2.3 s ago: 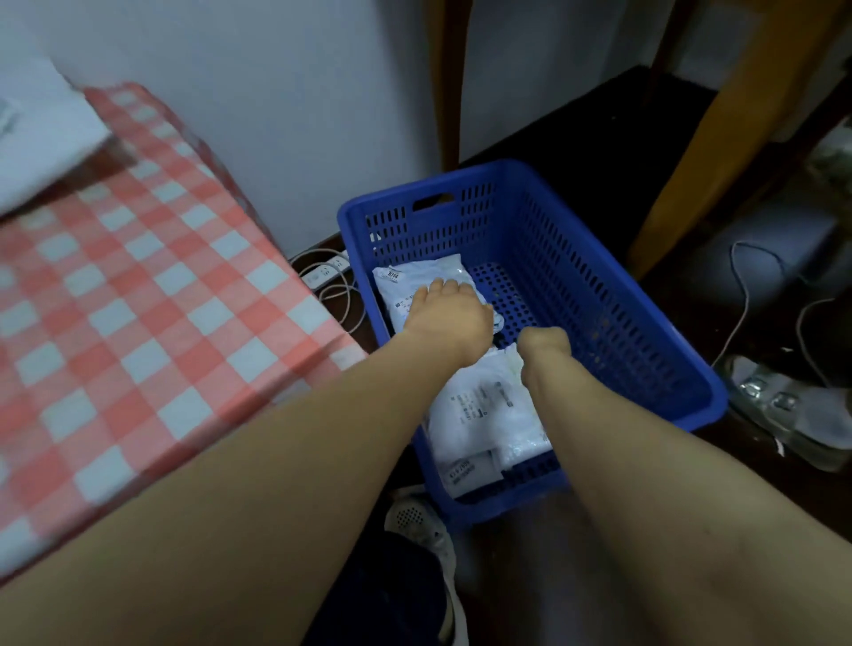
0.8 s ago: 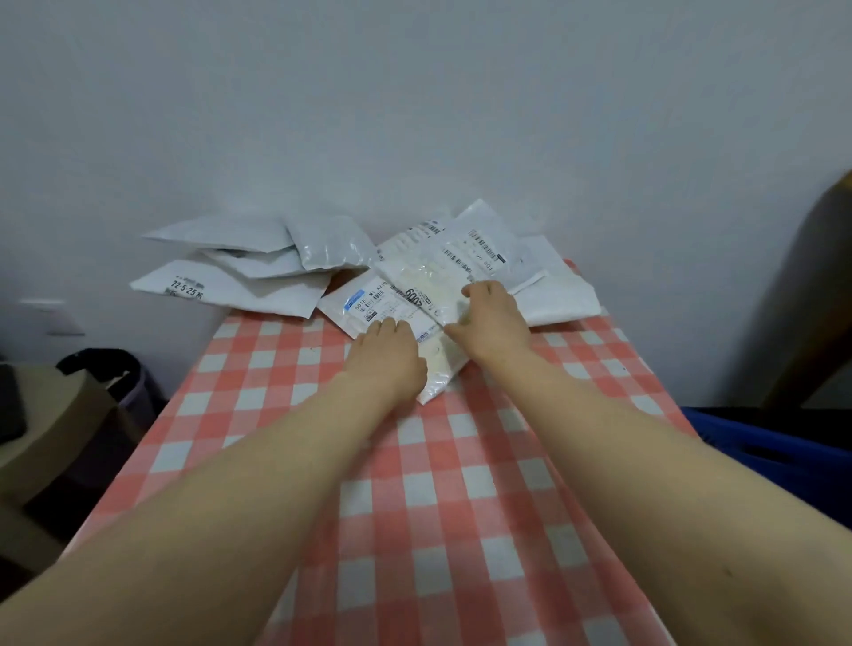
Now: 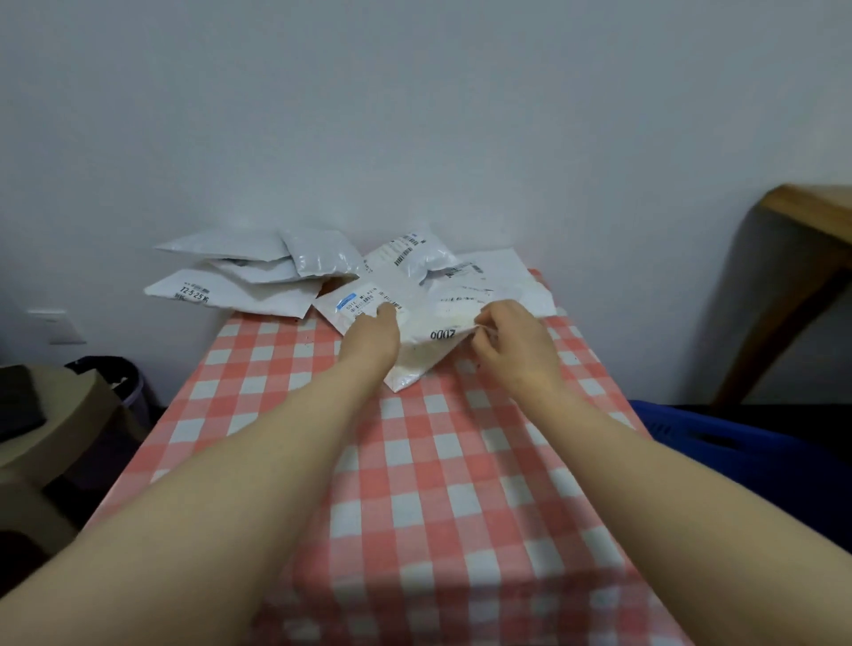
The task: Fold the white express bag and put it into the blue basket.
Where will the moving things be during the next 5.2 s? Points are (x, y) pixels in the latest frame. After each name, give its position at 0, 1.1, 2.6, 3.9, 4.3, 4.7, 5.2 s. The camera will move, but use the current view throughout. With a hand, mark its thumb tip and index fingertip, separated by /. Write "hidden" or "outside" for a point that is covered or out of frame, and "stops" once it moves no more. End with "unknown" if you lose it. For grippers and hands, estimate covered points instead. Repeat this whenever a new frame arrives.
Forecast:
white express bag with barcode label: (437, 324) (472, 428) (475, 432) (438, 465) (441, 454) stops
left hand: (385, 308)/(383, 325) (449, 458)/(409, 416) (463, 381)/(468, 388) (435, 483)/(434, 407) (434, 458)/(430, 413) (431, 456)/(416, 436) (428, 469)/(419, 438)
right hand: (482, 326)/(480, 321) (500, 402)/(529, 375) (495, 383)/(472, 382) (448, 483)/(455, 414) (448, 456)/(458, 439) (448, 468)/(452, 432) (441, 481)/(449, 432)

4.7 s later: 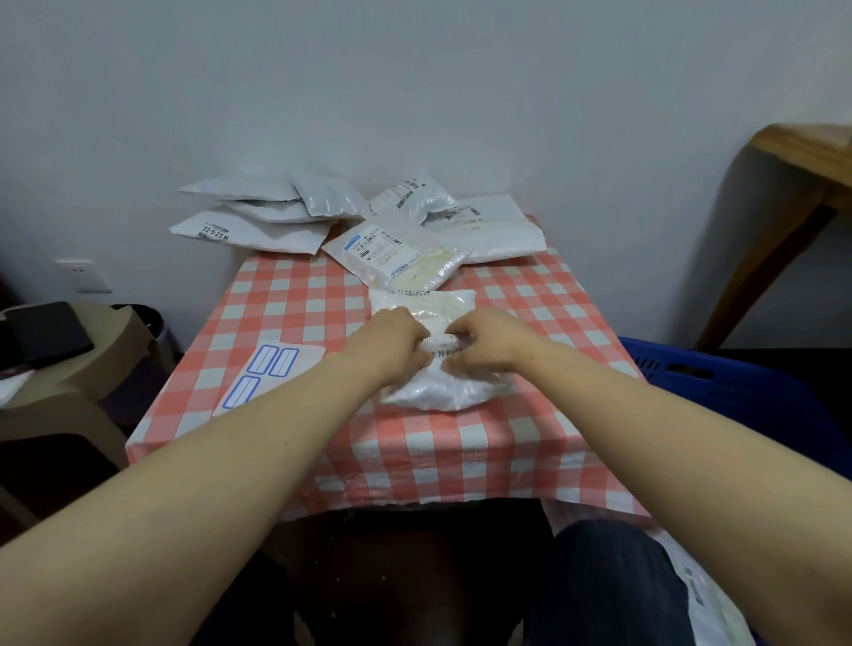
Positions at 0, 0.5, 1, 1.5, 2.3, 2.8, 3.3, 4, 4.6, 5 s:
white express bag with barcode label: (439, 353) (436, 356) (435, 363) (438, 361) (436, 367) stops
left hand: (431, 351)/(418, 340) (428, 364)/(421, 341) (440, 385)/(437, 320) (437, 366)/(428, 350) (441, 388)/(433, 345) (441, 386)/(423, 329) (442, 385)/(430, 335) (446, 372)/(437, 356) (451, 411)/(437, 376) (447, 421)/(439, 354)
right hand: (445, 360)/(449, 336) (439, 374)/(446, 337) (441, 390)/(435, 319) (438, 375)/(445, 354) (445, 379)/(436, 347) (448, 356)/(430, 319) (432, 366)/(439, 334) (446, 383)/(451, 363) (437, 386)/(442, 353) (444, 373)/(448, 358)

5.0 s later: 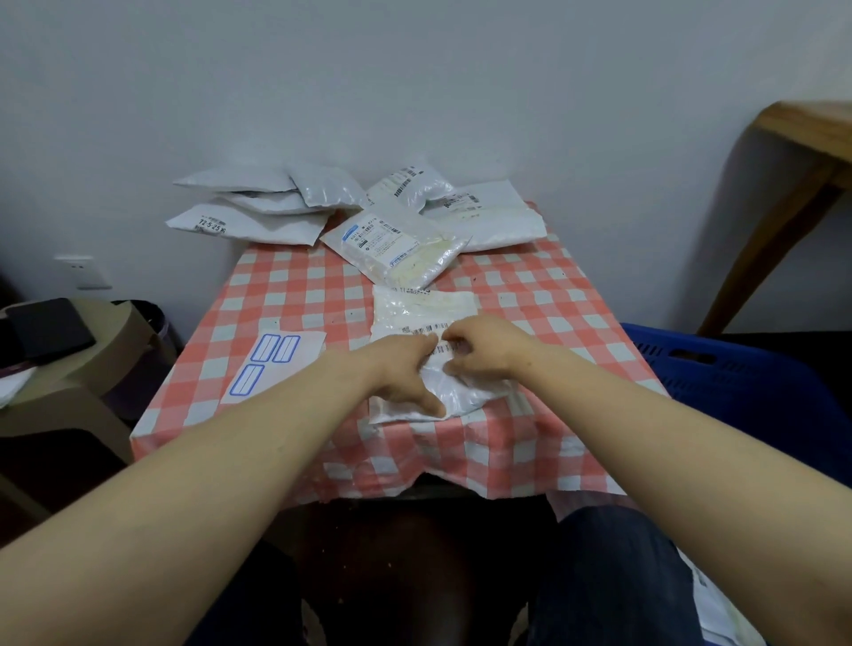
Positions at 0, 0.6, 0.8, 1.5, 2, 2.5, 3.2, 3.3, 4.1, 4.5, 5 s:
left hand: (448, 408)/(438, 342) (452, 394)/(424, 366) (428, 342)/(414, 348) (450, 379)/(432, 322) (450, 364)/(417, 357) (443, 380)/(414, 360) (449, 379)/(417, 355) (452, 380)/(423, 346) (420, 333)/(409, 347) (429, 360)/(413, 354) (430, 357)/(409, 345)
right hand: (444, 361)/(448, 346) (443, 362)/(445, 350) (452, 333)/(449, 331) (435, 375)/(452, 351) (445, 355)/(443, 340) (438, 372)/(450, 354) (441, 373)/(435, 343) (438, 373)/(434, 343) (459, 305)/(450, 307) (467, 312)/(458, 291) (441, 350)/(435, 330)

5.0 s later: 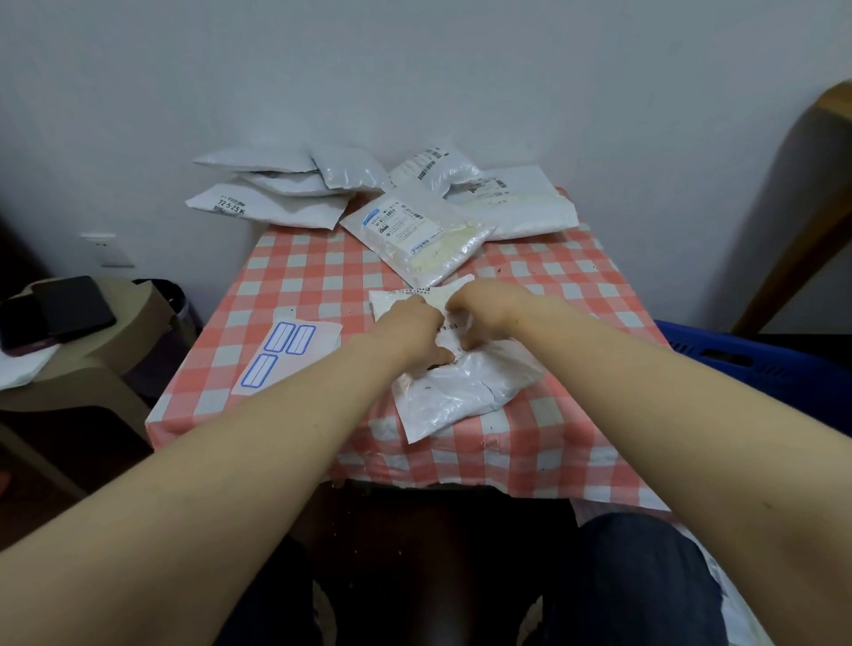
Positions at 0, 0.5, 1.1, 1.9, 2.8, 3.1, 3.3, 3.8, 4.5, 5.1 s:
left hand: (452, 352)/(431, 338) (444, 336)/(447, 326) (446, 338)/(440, 324) (447, 348)/(437, 347) (448, 349)/(437, 339) (447, 350)/(442, 335) (448, 346)/(443, 335) (451, 351)/(442, 334) (463, 357)/(455, 342) (468, 404)/(455, 368)
right hand: (464, 345)/(458, 323) (470, 331)/(469, 316) (472, 331)/(463, 329) (462, 349)/(466, 336) (462, 342)/(463, 331) (466, 336)/(463, 328) (466, 334)/(463, 327) (465, 337)/(463, 327) (466, 362)/(468, 342) (469, 400)/(457, 359)

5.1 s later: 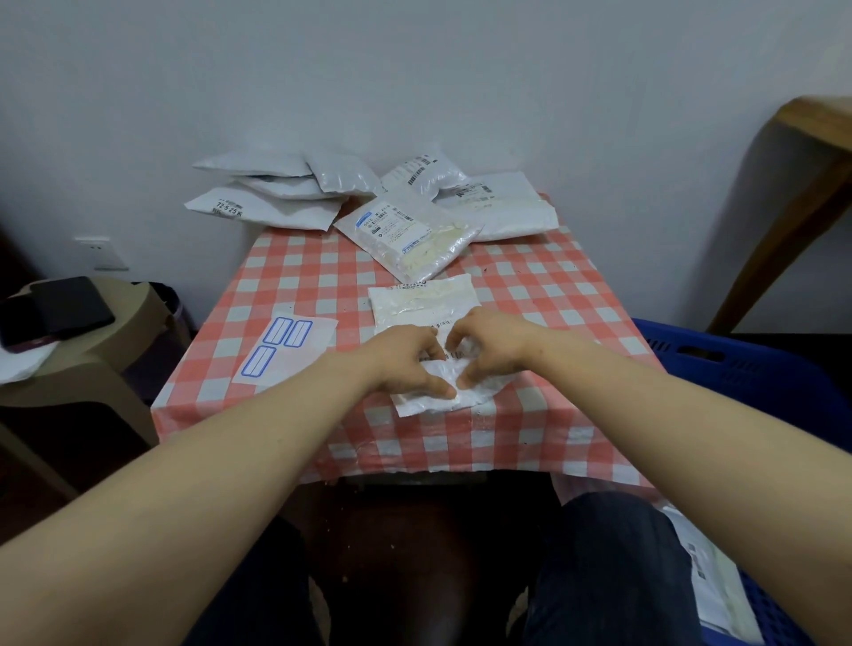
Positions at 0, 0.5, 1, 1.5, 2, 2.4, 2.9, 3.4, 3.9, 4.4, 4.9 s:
left hand: (455, 387)/(444, 356) (440, 366)/(428, 357) (440, 374)/(441, 342) (448, 360)/(438, 344) (442, 360)/(445, 327) (438, 327)/(437, 329) (444, 347)/(443, 326) (446, 344)/(443, 324) (447, 336)/(434, 323) (448, 350)/(434, 338) (439, 355)/(435, 339)
right hand: (456, 384)/(446, 348) (448, 361)/(447, 348) (463, 370)/(455, 356) (454, 361)/(458, 338) (454, 357)/(461, 338) (460, 326)/(461, 334) (451, 335)/(452, 330) (457, 332)/(461, 334) (462, 328)/(457, 325) (456, 345)/(457, 335) (457, 352)/(460, 340)

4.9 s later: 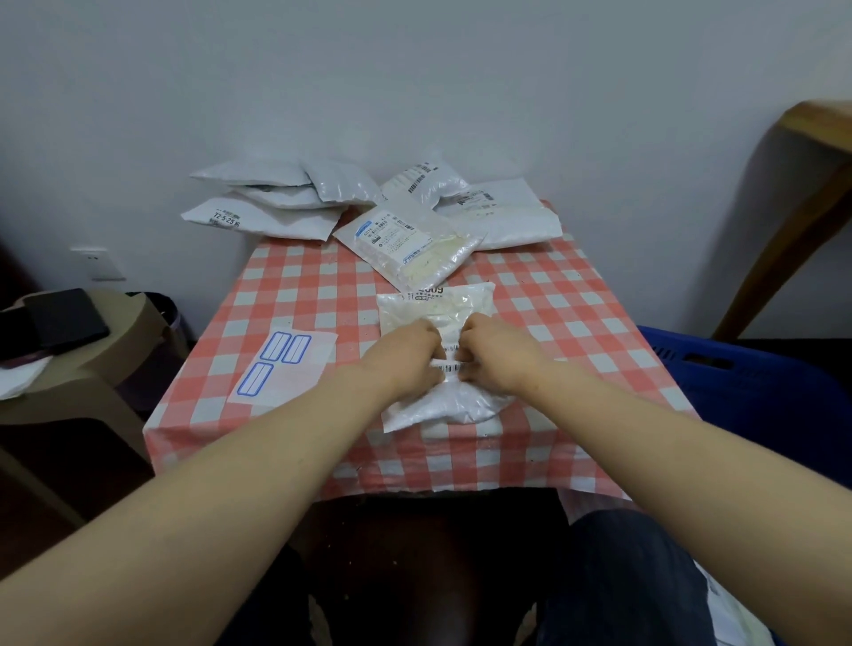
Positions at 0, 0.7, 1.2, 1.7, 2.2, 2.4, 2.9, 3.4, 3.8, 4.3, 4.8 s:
white express bag with barcode label: (446, 360) (448, 359) (441, 371) (444, 371) (442, 374) (442, 374) (447, 375) (451, 341) (435, 340) (436, 338) (433, 350)
left hand: (442, 370)/(438, 353) (447, 367)/(437, 360) (448, 376)/(450, 337) (440, 343)/(428, 309) (441, 357)/(428, 317) (440, 356)/(429, 317) (439, 341)/(418, 312) (421, 316)/(417, 274) (443, 350)/(420, 319) (440, 355)/(421, 322) (430, 315)/(416, 283)
right hand: (461, 366)/(463, 353) (457, 366)/(457, 350) (452, 375)/(454, 341) (439, 330)/(456, 305) (439, 344)/(453, 319) (439, 343)/(451, 320) (454, 329)/(459, 311) (463, 302)/(469, 291) (452, 345)/(467, 318) (457, 352)/(466, 321) (430, 302)/(435, 281)

